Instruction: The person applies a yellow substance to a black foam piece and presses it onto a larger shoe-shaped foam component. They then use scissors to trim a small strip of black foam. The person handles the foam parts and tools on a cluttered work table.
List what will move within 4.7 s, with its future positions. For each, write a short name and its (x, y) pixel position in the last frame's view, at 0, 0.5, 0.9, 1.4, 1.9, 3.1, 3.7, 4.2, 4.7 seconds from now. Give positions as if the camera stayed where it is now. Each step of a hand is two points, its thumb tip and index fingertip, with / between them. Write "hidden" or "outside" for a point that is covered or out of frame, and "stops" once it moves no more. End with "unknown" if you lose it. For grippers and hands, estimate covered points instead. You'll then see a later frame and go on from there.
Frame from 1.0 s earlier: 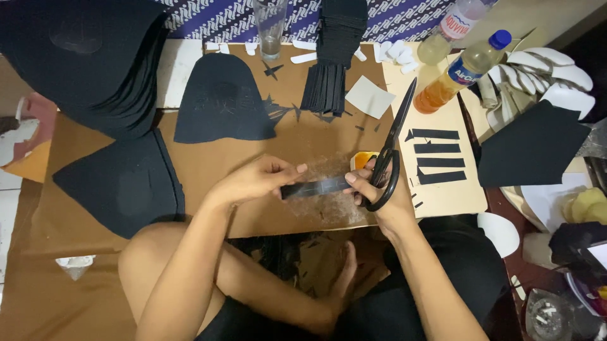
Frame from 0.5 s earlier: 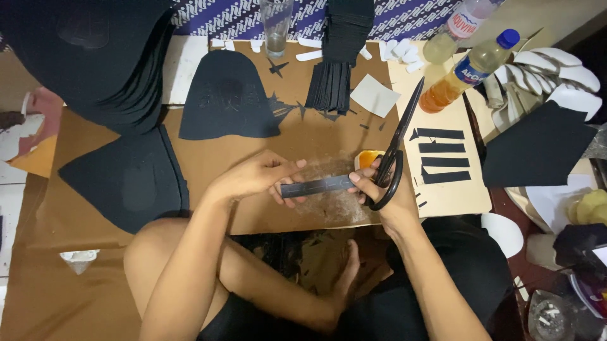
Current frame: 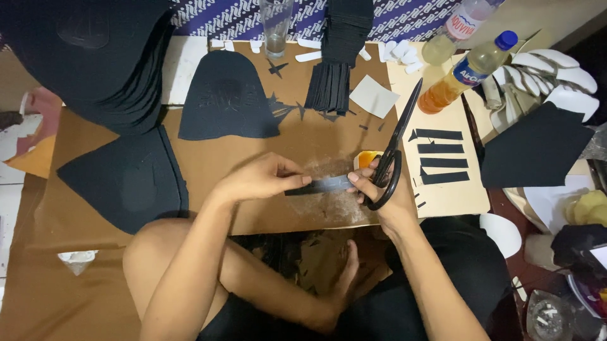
black scissors: (395, 148) (390, 147) (394, 155) (335, 237) (334, 228) stops
small black foam strip: (320, 185) (322, 186) (317, 180) (296, 155) (315, 176) (311, 176) stops
left hand: (305, 181)/(306, 184) (318, 195)/(316, 190) (309, 184)/(313, 186) (290, 160)/(293, 164) (315, 177)/(311, 186) (312, 175)/(311, 187) (313, 171)/(309, 187) stops
right hand: (351, 174)/(370, 164) (346, 177)/(366, 166) (355, 174)/(373, 171) (328, 254)/(330, 253) (330, 245)/(329, 248) (328, 242)/(333, 250) (329, 241)/(334, 251) stops

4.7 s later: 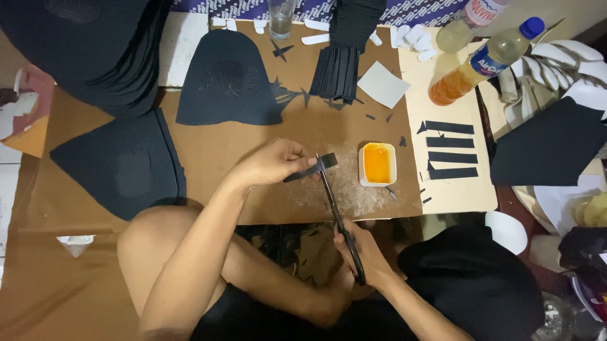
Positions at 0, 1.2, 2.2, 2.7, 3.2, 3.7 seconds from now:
black scissors: (339, 220) (345, 214) (344, 217) (340, 219) (333, 238) (335, 239)
small black foam strip: (312, 167) (318, 162) (312, 167) (305, 170) (284, 172) (283, 177)
left hand: (318, 160)/(313, 178) (309, 153)/(314, 167) (299, 165)/(317, 161) (299, 176)/(312, 163) (271, 179)/(296, 163) (274, 171)/(296, 165)
right hand: (333, 234)/(339, 244) (343, 230)/(340, 239) (341, 232)/(340, 242) (344, 241)/(338, 244) (338, 227)/(334, 251) (332, 263)/(336, 257)

